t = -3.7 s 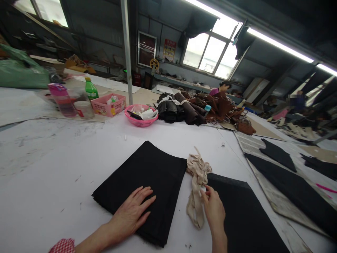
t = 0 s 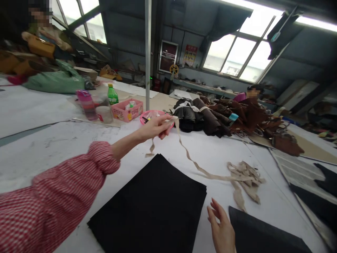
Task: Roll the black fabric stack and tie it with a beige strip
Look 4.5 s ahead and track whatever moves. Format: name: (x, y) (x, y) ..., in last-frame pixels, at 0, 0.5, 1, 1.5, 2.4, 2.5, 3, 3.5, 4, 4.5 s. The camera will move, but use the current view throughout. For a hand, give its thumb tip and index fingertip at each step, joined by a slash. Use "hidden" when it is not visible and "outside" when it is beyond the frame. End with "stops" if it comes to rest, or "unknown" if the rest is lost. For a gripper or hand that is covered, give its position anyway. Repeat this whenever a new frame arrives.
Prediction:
black fabric stack: (153, 207) (153, 207) (158, 215) (158, 219) (144, 231) (140, 233) (132, 234) (134, 226) (134, 229) (133, 231)
long beige fabric strip: (197, 167) (194, 157) stops
left hand: (174, 124)/(176, 121) (137, 160)/(136, 154) (131, 197)/(125, 190) (134, 199)/(130, 192) (136, 191)/(143, 176) (136, 192)/(146, 174) (137, 192)/(143, 176) (138, 191)/(143, 177) (136, 192)/(143, 179) (135, 195)/(138, 185)

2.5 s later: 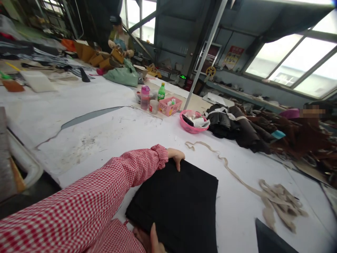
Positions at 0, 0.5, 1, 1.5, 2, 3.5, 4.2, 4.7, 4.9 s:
black fabric stack: (178, 204) (173, 197) (174, 191) (175, 192) (176, 191) (172, 205) (175, 208) (177, 208) (178, 207)
left hand: (179, 173)/(184, 162) (179, 173)/(181, 164) (180, 173)/(182, 164) (179, 173)/(182, 166) (178, 175)/(180, 169) (174, 191)/(181, 183) (174, 191)/(181, 180) (167, 197)/(185, 180) (164, 195)/(181, 178)

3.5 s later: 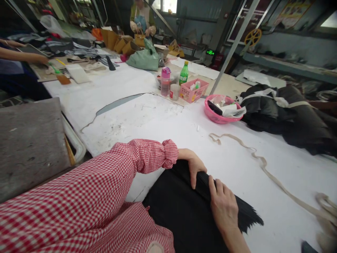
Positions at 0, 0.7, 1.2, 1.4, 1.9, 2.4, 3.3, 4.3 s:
black fabric stack: (192, 207) (195, 209) (198, 212) (199, 210) (199, 216) (199, 219) (207, 215) (207, 229)
left hand: (194, 189)/(202, 180) (194, 187)/(202, 177) (187, 192)/(208, 178) (184, 189)/(203, 175) (192, 187)/(202, 183) (185, 207)/(204, 184) (200, 190)/(211, 186) (187, 217)/(210, 200)
right hand: (216, 190)/(210, 178) (214, 199)/(212, 176) (220, 204)/(214, 184) (222, 204)/(214, 185) (213, 219)/(215, 190) (214, 210)/(210, 190) (218, 210)/(215, 186) (206, 231)/(211, 199)

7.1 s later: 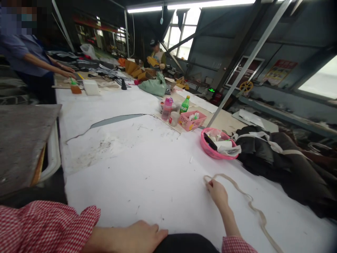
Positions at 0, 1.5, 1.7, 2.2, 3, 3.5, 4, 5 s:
long beige fabric strip: (250, 200) (200, 252) outside (203, 246) outside outside outside outside
right hand: (206, 178)/(208, 186) outside outside/(179, 249) outside outside/(174, 246) outside/(170, 249) outside outside

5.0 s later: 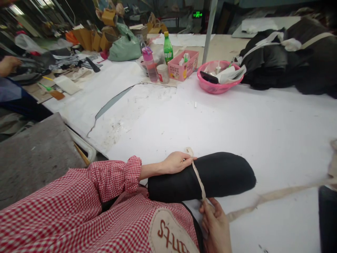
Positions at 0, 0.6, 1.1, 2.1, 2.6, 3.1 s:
black fabric stack: (201, 178) (202, 178) (205, 183) (211, 195) (212, 194) (208, 194)
long beige fabric strip: (205, 200) (204, 197) (205, 201) (206, 212) (207, 210) (210, 224)
left hand: (193, 159)/(195, 161) (197, 159)/(193, 168) (201, 163)/(196, 167) (210, 172)/(202, 173) (212, 172)/(201, 171) (211, 172)/(200, 170)

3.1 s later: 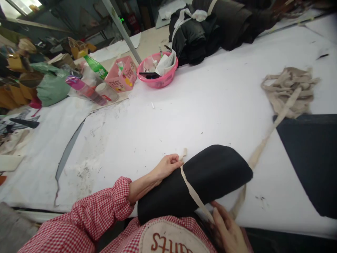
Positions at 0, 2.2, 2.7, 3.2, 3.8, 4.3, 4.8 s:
black fabric stack: (194, 184) (205, 223) (190, 215) (182, 186) (187, 191) (188, 189) (185, 189)
long beige fabric strip: (206, 212) (226, 193) (219, 195) (226, 177) (243, 168) (224, 157) (224, 158)
left hand: (187, 162)/(179, 166) (191, 232)/(188, 233) (182, 222)/(187, 221) (178, 186)/(182, 185) (185, 183)/(186, 183) (183, 181)/(187, 180) (186, 180)/(186, 178)

